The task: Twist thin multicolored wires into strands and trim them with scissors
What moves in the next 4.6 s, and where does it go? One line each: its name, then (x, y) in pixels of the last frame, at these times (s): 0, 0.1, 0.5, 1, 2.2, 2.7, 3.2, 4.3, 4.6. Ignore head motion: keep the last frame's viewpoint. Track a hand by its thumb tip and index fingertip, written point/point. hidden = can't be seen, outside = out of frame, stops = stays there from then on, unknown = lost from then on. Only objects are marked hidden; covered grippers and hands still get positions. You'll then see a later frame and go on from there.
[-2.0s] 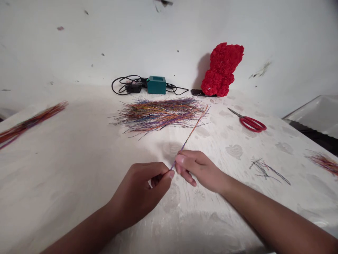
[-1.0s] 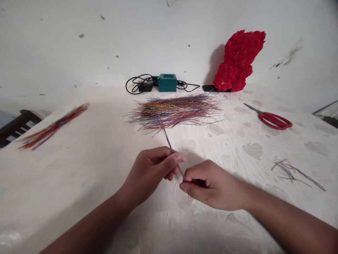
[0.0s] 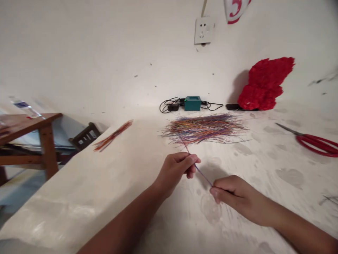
thin twisted multicolored wire strand: (194, 164) (197, 163) (198, 162) (200, 165) (221, 161) (210, 139) (220, 149) (242, 150) (241, 153)
left hand: (198, 155)/(201, 164) (200, 157)/(203, 166) (204, 162)/(209, 169) (205, 163)/(209, 171) (198, 167)/(195, 173) (189, 157)/(188, 160) (206, 165)/(201, 173) (222, 183)/(224, 188) (222, 182)/(222, 190)
right hand: (211, 190)/(222, 207) (211, 188)/(222, 205) (212, 187)/(222, 203) (213, 188)/(222, 203) (248, 142)/(248, 157) (246, 141)/(245, 155) (226, 158)/(227, 171) (225, 163)/(238, 183) (222, 169)/(233, 187)

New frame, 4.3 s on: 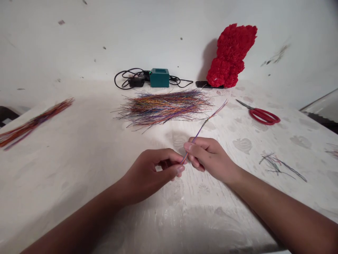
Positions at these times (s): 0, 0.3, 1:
left hand: (182, 166)/(184, 170) (181, 164)/(181, 173) (183, 167)/(179, 177)
right hand: (185, 143)/(198, 162) (182, 150)/(193, 167) (181, 157)/(190, 172)

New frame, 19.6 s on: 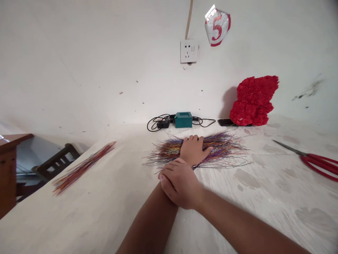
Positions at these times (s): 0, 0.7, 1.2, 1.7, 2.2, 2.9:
left hand: (213, 147)/(204, 139) (213, 147)/(204, 140) (213, 147)/(204, 139) (216, 161)/(208, 153) (192, 181)/(194, 167) (188, 174)/(187, 168)
right hand: (162, 178)/(161, 183) (161, 178)/(162, 183) (162, 176)/(161, 181) (141, 233)/(138, 229) (191, 214)/(180, 207) (198, 208)/(190, 211)

